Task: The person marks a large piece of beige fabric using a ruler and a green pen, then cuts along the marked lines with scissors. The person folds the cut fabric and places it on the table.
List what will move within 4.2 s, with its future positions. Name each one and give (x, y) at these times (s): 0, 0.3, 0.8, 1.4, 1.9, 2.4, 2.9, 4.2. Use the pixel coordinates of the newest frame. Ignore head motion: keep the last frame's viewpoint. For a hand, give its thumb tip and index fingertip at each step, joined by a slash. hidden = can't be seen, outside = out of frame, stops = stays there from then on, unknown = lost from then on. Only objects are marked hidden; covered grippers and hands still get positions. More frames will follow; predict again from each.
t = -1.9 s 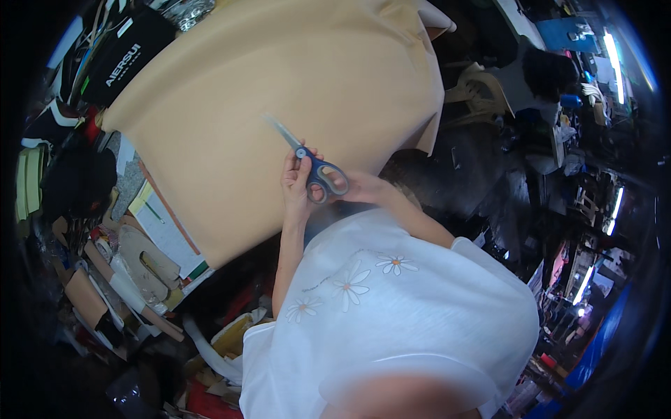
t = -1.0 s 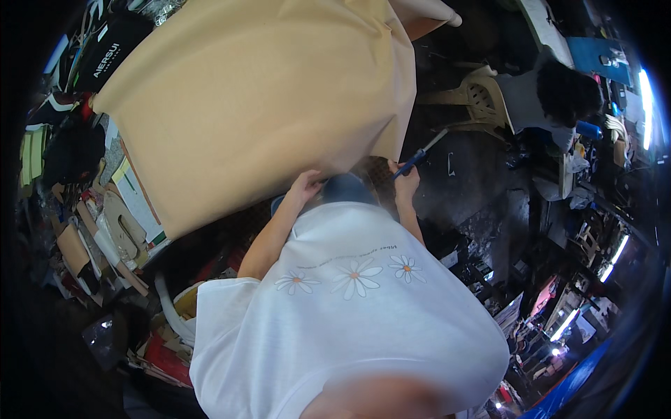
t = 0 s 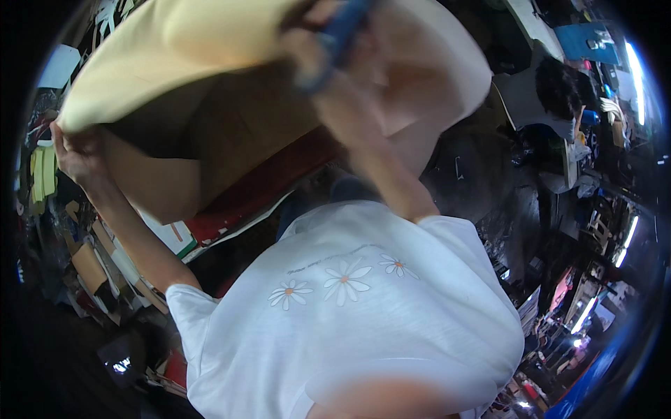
blue-handled scissors: (341, 29) (191, 15) (380, 95) (427, 108) (421, 93) (423, 88) (424, 84) (411, 70)
large beige fabric sheet: (267, 68) (269, 70) (288, 81) (297, 98) (312, 85) (347, 86) stops
left hand: (58, 133)/(73, 104) (200, 99)/(190, 90) (261, 131)/(239, 127) (225, 138)/(207, 129) (395, 108)/(401, 110) (397, 79)/(396, 83) (400, 81)/(397, 82) (400, 83)/(400, 83)
right hand: (291, 53)/(321, 28) (177, 36)/(183, 33) (368, 108)/(369, 118) (426, 110)/(423, 128) (425, 99)/(420, 115) (431, 96)/(428, 108) (432, 94)/(430, 104) (418, 73)/(416, 89)

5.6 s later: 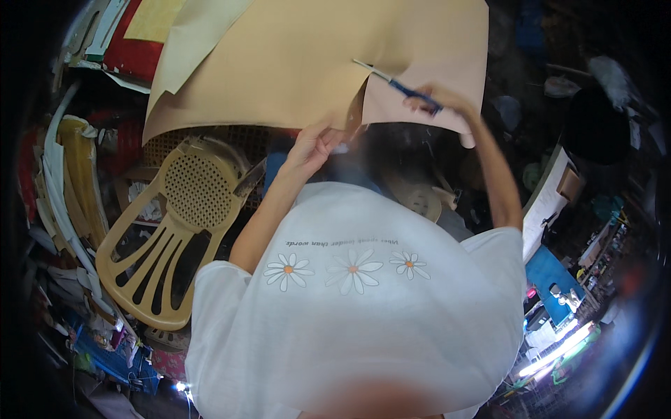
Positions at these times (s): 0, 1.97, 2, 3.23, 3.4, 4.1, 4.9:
blue-handled scissors: (398, 86) (360, 20) (362, 14) outside outside (368, 13) (335, 107)
large beige fabric sheet: (315, 61) (306, 10) (306, 9) outside outside (298, 6) (292, 51)
left hand: (326, 115)/(332, 112) (258, 115)/(263, 106) (257, 116)/(262, 107) (239, 151)/(247, 146) (251, 172)/(260, 170) (245, 222)/(252, 223) (302, 130)/(301, 100)
right hand: (403, 100)/(411, 108) (349, 25)/(347, 46) (350, 19)/(348, 41) outside/(360, 5) outside/(357, 6) (358, 26)/(365, 46) (333, 125)/(342, 141)

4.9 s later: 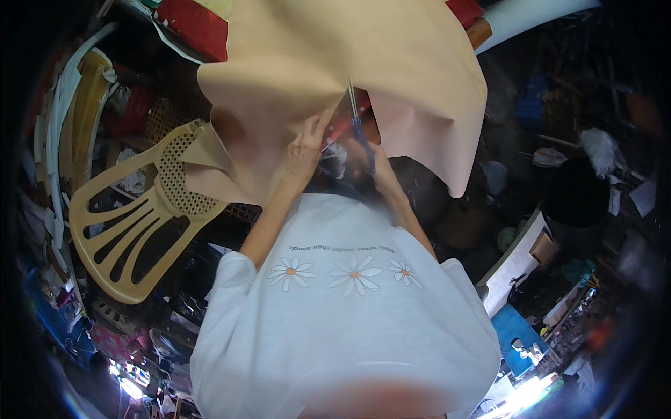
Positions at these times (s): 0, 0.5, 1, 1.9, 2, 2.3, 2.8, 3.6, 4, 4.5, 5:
blue-handled scissors: (356, 125) (352, 103) (347, 73) (345, 42) (344, 41) (332, 17) (327, 10) outside (308, 5) (246, 63) (358, 156)
large beige fabric sheet: (330, 68) (320, 70) (316, 62) (308, 42) (305, 40) (299, 34) (294, 25) (277, 17) (268, 20) (282, 23) (286, 2)
left hand: (320, 139)/(329, 111) (314, 151)/(325, 116) (307, 156)/(316, 121) (298, 165)/(305, 129) (296, 165)/(301, 128) (289, 173)/(295, 137) (280, 182)/(284, 147) (259, 193)/(261, 164) (239, 205)/(240, 178) (85, 89)/(87, 77) (230, 48)/(238, 25)
right hand: (351, 139)/(353, 157) (340, 121)/(341, 136) (338, 84)/(336, 105) (339, 54)/(346, 77) (336, 53)/(344, 75) (327, 23)/(328, 47) (319, 15)/(322, 39) (304, 1)/(312, 24) (297, 13)/(308, 33) (236, 67)/(238, 93) (341, 135)/(333, 146)

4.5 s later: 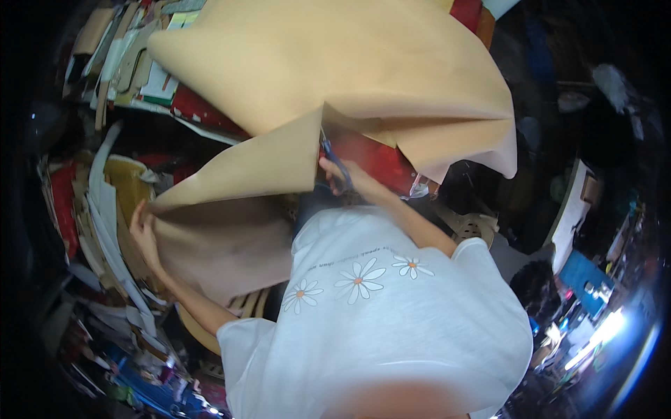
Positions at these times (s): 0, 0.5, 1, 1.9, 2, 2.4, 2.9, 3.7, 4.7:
blue-handled scissors: (328, 150) (440, 192) (464, 221) (328, 165) (326, 153) (322, 140) (317, 139) (337, 112) (353, 83)
large beige fabric sheet: (320, 84) (329, 74) (328, 83) (303, 91) (300, 89) (296, 86) (298, 85) (299, 82) (304, 76)
left hand: (148, 215)/(142, 201) (300, 136)/(294, 111) (276, 167)/(274, 147) (298, 163)/(306, 153) (296, 164)/(306, 153) (288, 165)/(303, 156) (285, 165)/(293, 162) (287, 168)/(290, 162) (287, 168)/(288, 161)
right hand: (324, 159)/(331, 178) (424, 180)/(416, 187) (457, 195)/(460, 201) (312, 174)/(324, 189) (309, 162)/(319, 179) (313, 144)/(301, 157) (301, 145)/(294, 165) (322, 115)/(316, 138) (341, 81)/(336, 105)

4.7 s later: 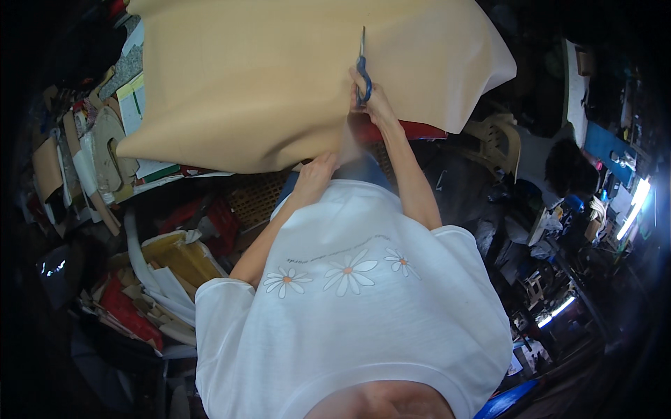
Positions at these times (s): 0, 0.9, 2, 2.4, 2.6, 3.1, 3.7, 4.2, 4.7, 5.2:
blue-handled scissors: (362, 65) (383, 24) (360, 13) (354, 13) (331, 11) (311, 10) (284, 25) (282, 27) (305, 5) outside
large beige fabric sheet: (304, 75) (314, 66) (296, 56) (289, 57) (281, 57) (263, 57) (262, 54) (260, 53) (258, 53) (252, 55)
left hand: (338, 167)/(334, 160) (337, 147)/(326, 148) (350, 52)/(348, 48) (346, 60)/(342, 54) (348, 64)/(342, 59) (326, 70)/(317, 71) (263, 89)/(262, 102) (259, 88)/(259, 103) (283, 92)/(277, 100) (312, 93)/(306, 91)
right hand: (351, 69)/(354, 91) (387, 30)/(408, 45) (368, 23)/(394, 25) (361, 23)/(386, 27) (339, 20)/(364, 23) (321, 20)/(348, 18) (275, 33)/(281, 56) (268, 37)/(275, 56) (303, 17)/(321, 31) (313, 3)/(344, 10)

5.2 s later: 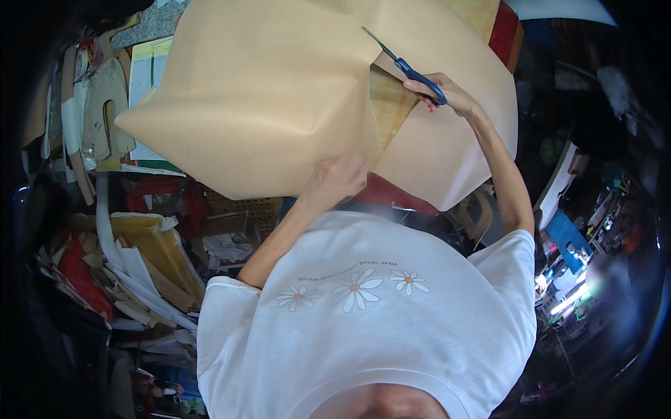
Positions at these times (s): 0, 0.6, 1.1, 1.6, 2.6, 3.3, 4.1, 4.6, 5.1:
blue-handled scissors: (403, 65) (381, 43) (356, 33) (346, 27) (288, 4) outside outside outside outside
large beige fabric sheet: (315, 96) (305, 96) (297, 95) (295, 92) (283, 86) (279, 82) (282, 80) (275, 83) (288, 94)
left hand: (359, 169)/(356, 167) (388, 174)/(384, 171) (392, 175)/(388, 171) (392, 177)/(389, 174) (395, 177)/(392, 173) (395, 176)/(394, 174) (401, 184)/(399, 180) (403, 199)/(402, 190) (408, 214)/(412, 203)
right hand: (404, 82)/(424, 99) (384, 60)/(408, 70) (361, 52)/(389, 59) (345, 46)/(372, 52) (283, 17)/(311, 29) outside/(275, 8) outside (204, 8)/outside (190, 7)/outside

